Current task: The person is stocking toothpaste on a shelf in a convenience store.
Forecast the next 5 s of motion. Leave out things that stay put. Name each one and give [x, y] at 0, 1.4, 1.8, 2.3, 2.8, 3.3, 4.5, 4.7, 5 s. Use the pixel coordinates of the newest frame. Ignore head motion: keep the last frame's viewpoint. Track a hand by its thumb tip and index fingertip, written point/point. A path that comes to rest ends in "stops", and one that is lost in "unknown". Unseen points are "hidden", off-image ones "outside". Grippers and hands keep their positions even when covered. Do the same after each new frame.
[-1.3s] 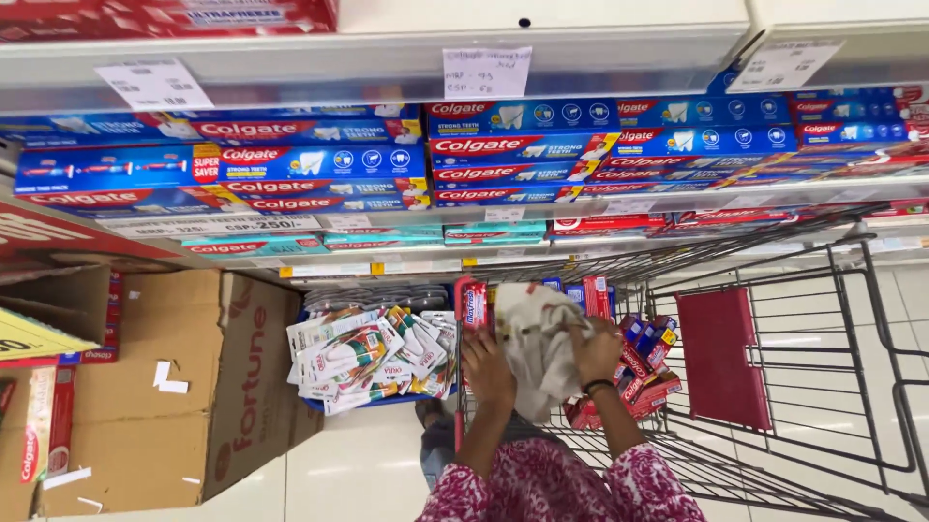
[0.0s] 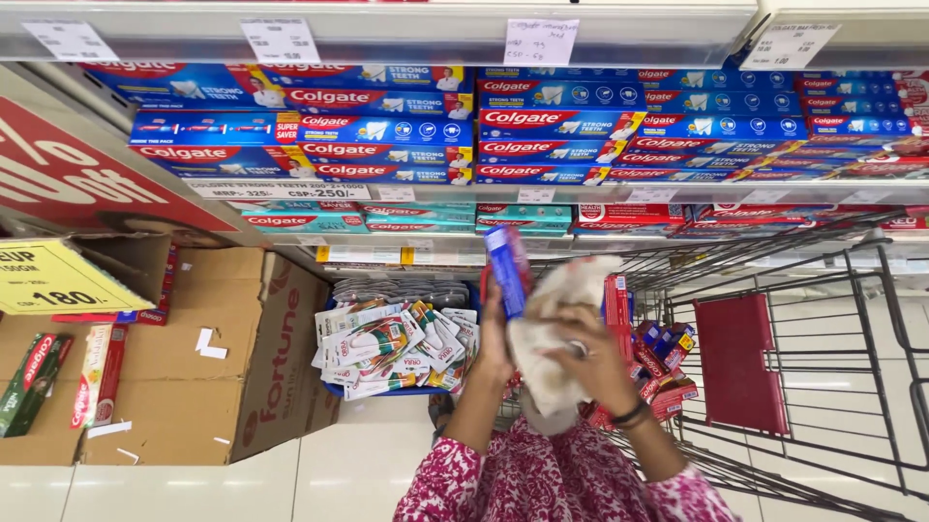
off-white wiping cloth: [552, 345] [561, 349] [519, 384] [504, 403] [490, 376] [533, 363] [570, 331] [568, 332] [545, 339]
red and blue Colgate MaxFresh box: [508, 283] [535, 332] [505, 298] [487, 300] [478, 290] [525, 307] [523, 339] [519, 340] [501, 320]
left hand: [490, 287]/[519, 274] [528, 327]/[543, 323] [495, 307]/[514, 295] [477, 291]/[469, 272] [468, 293]/[463, 272] [521, 337]/[517, 297] [511, 326]/[516, 306] [513, 331]/[518, 309] [487, 320]/[495, 309]
right hand: [545, 349]/[544, 319] [571, 265]/[569, 266] [529, 313]/[535, 299] [520, 336]/[518, 315] [513, 329]/[505, 311] [571, 284]/[560, 289] [563, 280]/[559, 266] [556, 284]/[557, 273] [558, 295]/[549, 296]

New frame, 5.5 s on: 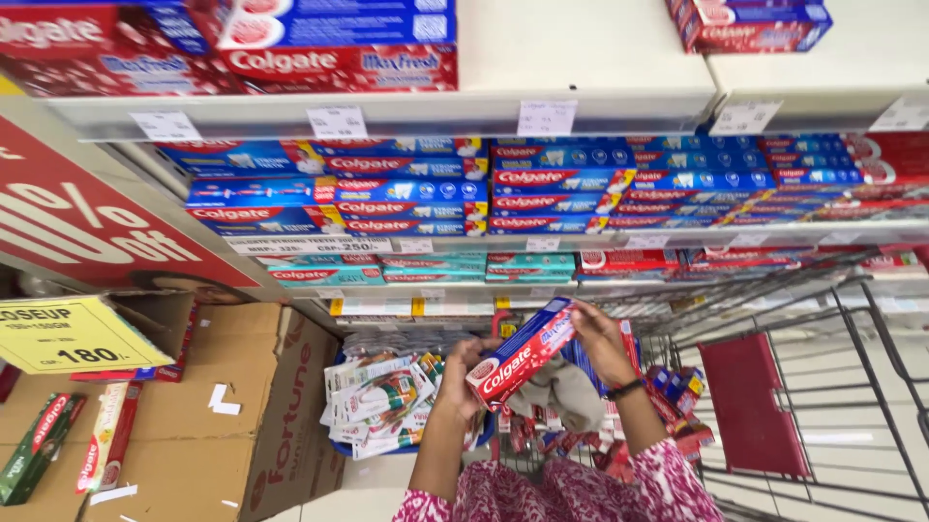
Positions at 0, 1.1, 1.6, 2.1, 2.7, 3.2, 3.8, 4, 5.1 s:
red and blue Colgate MaxFresh box: [523, 354] outside outside outside outside hidden hidden hidden hidden
red and blue Colgate MaxFresh box: hidden hidden hidden hidden hidden hidden [610, 368] [610, 373] [540, 370]
left hand: [479, 343]/[502, 340] outside outside outside outside [565, 336]/[566, 332] [600, 403]/[592, 385] [597, 367]/[582, 364] [506, 382]/[525, 364]
right hand: [575, 313]/[567, 296] outside outside outside outside [625, 312]/[622, 302] [613, 403]/[626, 405] [615, 413]/[640, 399] [538, 370]/[538, 348]

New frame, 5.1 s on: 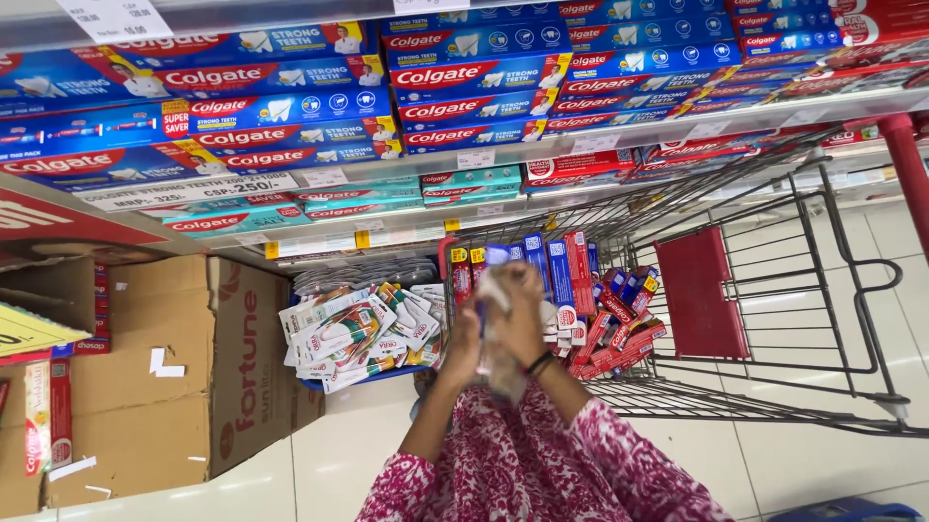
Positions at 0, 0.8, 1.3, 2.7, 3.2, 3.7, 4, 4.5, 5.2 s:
off-white wiping cloth: [502, 331] [513, 310] [514, 305] [489, 371] [502, 344] [534, 286] [482, 368] [536, 324] [526, 313]
red and blue Colgate MaxFresh box: [496, 297] [499, 313] [493, 303] [460, 271] [478, 269] [511, 299] [464, 276] [479, 288] [475, 299]
left hand: [458, 314]/[482, 291] [482, 308]/[483, 286] [480, 298]/[477, 279] [457, 275]/[452, 254] [469, 278]/[487, 267] [511, 295]/[509, 270] [458, 267]/[465, 251] [450, 278]/[475, 281] [464, 289]/[478, 290]
right hand: [495, 297]/[493, 274] [512, 276]/[513, 264] [515, 268]/[514, 268] [492, 308]/[488, 305] [507, 282]/[504, 269] [543, 238]/[549, 232] [505, 312]/[506, 288] [558, 270]/[554, 256] [538, 263]/[540, 257]

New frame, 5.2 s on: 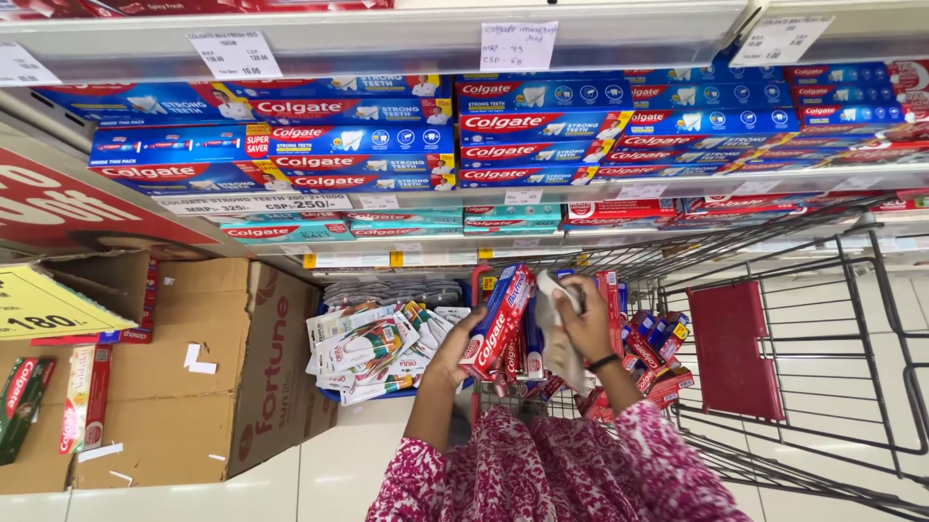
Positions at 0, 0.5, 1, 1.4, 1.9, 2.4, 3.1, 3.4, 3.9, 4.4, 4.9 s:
off-white wiping cloth: [559, 331] [542, 358] stops
red and blue Colgate MaxFresh box: [498, 322] [505, 325] [471, 253] outside outside outside outside outside outside outside outside
left hand: [488, 311]/[501, 314] [474, 325]/[495, 315] [413, 272]/[389, 225] [256, 20]/outside outside outside outside outside outside outside outside
right hand: [560, 293]/[562, 288] [554, 280]/[543, 276] [567, 243]/[579, 191] outside outside outside outside outside outside outside outside

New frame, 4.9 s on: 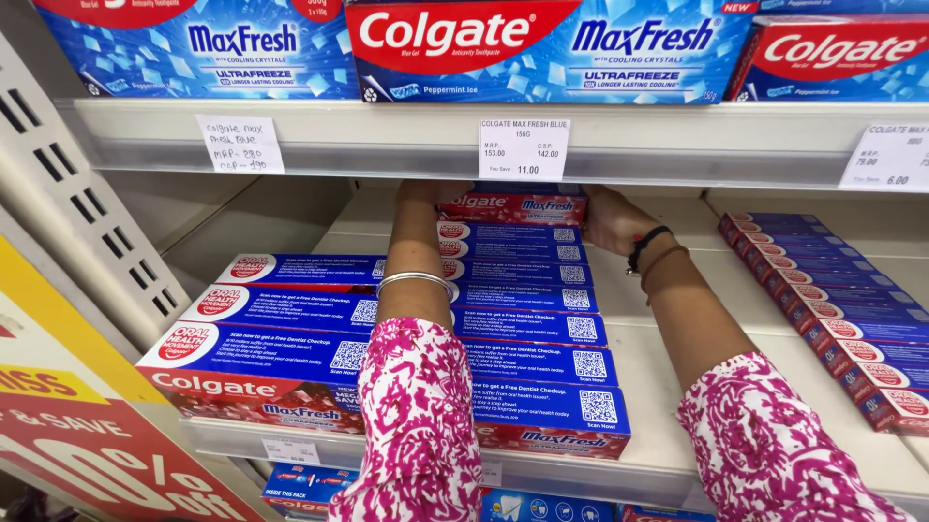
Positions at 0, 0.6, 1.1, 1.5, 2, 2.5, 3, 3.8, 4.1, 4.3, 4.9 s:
red and blue Colgate MaxFresh box: [512, 204] [519, 204] [524, 214] [523, 244] hidden hidden hidden hidden hidden hidden hidden
left hand: [410, 269]/[411, 243] [481, 154]/[478, 141] [474, 189]/[473, 179] [664, 428]/[634, 374] outside outside outside outside outside outside outside
right hand: [578, 172]/[551, 187] [580, 176]/[553, 189] [590, 186]/[585, 223] [743, 420]/[720, 377] outside outside outside outside outside outside outside

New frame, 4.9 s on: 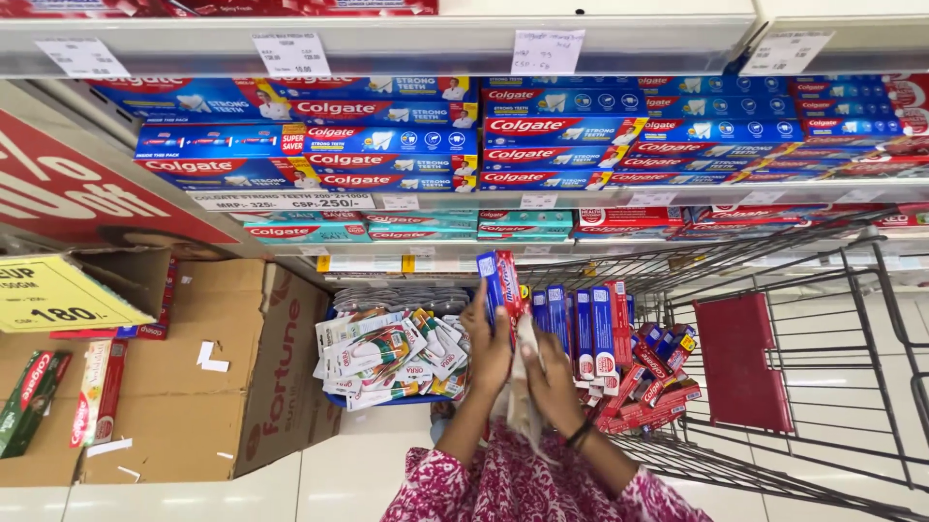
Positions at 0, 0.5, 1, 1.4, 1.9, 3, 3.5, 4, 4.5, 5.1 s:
off-white wiping cloth: [523, 384] [543, 386] [565, 322] [548, 340] [530, 374] [573, 316] [550, 316] [540, 340] stops
red and blue Colgate MaxFresh box: [501, 297] [504, 310] [537, 331] [528, 333] [511, 300] [531, 318] [523, 322] [489, 326] [502, 270] outside
left hand: [495, 309]/[477, 284] [501, 311]/[497, 287] [535, 324]/[534, 301] [528, 328]/[511, 294] [513, 309]/[510, 289] [522, 336]/[513, 307] [499, 343]/[504, 310] [486, 340]/[498, 310] [436, 285]/[407, 260] [299, 3]/outside
right hand: [530, 343]/[534, 320] [541, 340]/[537, 326] [552, 305]/[556, 282] [548, 307]/[553, 283] [535, 332]/[532, 308] [588, 312]/[595, 287] [555, 315]/[564, 291] [549, 303]/[537, 294] [578, 281]/[578, 250] [583, 15]/outside

